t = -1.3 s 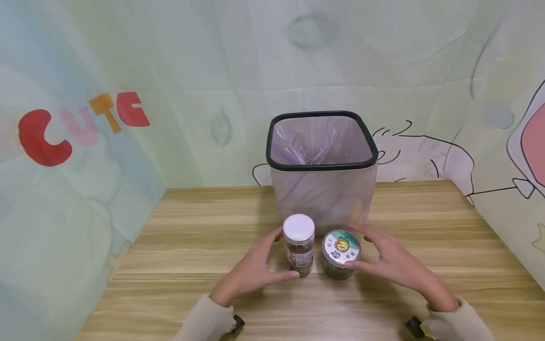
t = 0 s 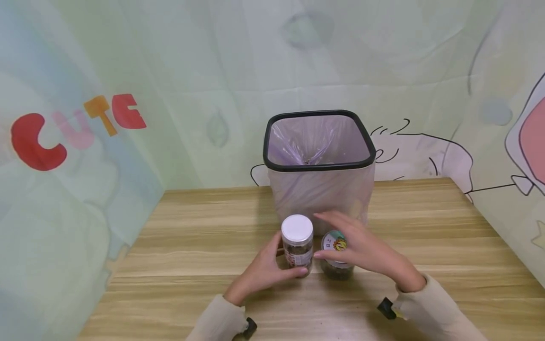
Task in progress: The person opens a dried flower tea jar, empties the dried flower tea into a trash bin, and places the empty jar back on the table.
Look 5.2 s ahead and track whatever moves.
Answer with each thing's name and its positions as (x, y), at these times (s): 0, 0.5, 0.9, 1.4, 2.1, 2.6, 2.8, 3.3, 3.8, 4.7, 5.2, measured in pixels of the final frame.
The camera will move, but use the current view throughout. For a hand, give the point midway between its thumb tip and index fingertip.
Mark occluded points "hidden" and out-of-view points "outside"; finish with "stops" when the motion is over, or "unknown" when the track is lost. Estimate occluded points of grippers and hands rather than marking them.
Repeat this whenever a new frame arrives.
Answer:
white round jar lid: (297, 227) (297, 227) (297, 228) (299, 228) (304, 228) (309, 230) (312, 230) (315, 232) (316, 235) stops
right hand: (304, 234) (295, 234) (285, 232) (283, 230) (290, 230) (294, 233) (296, 231) (299, 232) (301, 237) (295, 234) (301, 237)

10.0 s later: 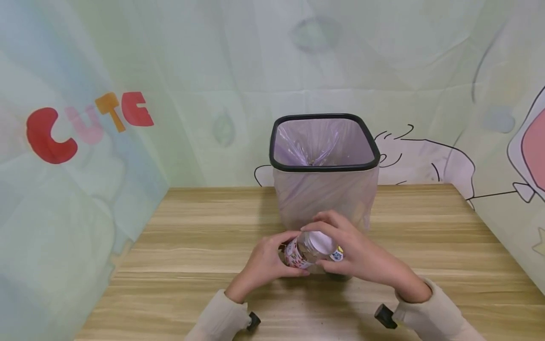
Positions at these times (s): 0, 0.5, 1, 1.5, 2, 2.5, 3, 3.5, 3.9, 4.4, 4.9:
white round jar lid: (322, 242) (322, 239) (322, 241) (323, 242) (322, 238) (323, 240) (324, 242) (328, 240) (332, 239) (345, 236) (369, 235)
right hand: (299, 244) (299, 237) (302, 241) (305, 245) (299, 236) (300, 240) (304, 242) (308, 241) (311, 238) (326, 236) (349, 236)

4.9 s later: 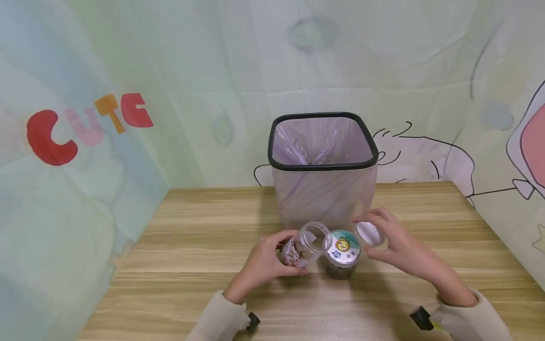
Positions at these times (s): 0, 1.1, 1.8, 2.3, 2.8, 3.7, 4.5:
clear tea jar with floral label: (302, 247) (301, 247) (303, 248) (301, 247) (298, 246) (292, 242) (289, 239)
white round jar lid: (368, 233) (384, 243) (383, 255) stops
left hand: (294, 251) (292, 252) (293, 252) (292, 252) (289, 251) (283, 248) (278, 245)
right hand: (348, 235) (363, 244) (362, 258) (361, 259) (365, 250) (372, 205) (364, 164)

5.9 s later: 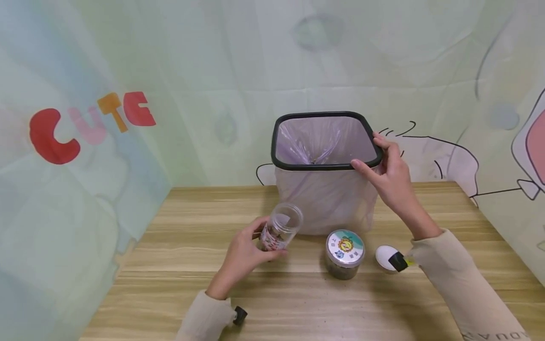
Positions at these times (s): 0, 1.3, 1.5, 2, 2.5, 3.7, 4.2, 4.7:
clear tea jar with floral label: (279, 229) (254, 195) (253, 189) (249, 167) (252, 155) (265, 134) (266, 131) (267, 130)
left hand: (272, 236) (247, 201) (246, 195) (244, 173) (244, 160) (253, 136) (255, 131) (256, 128)

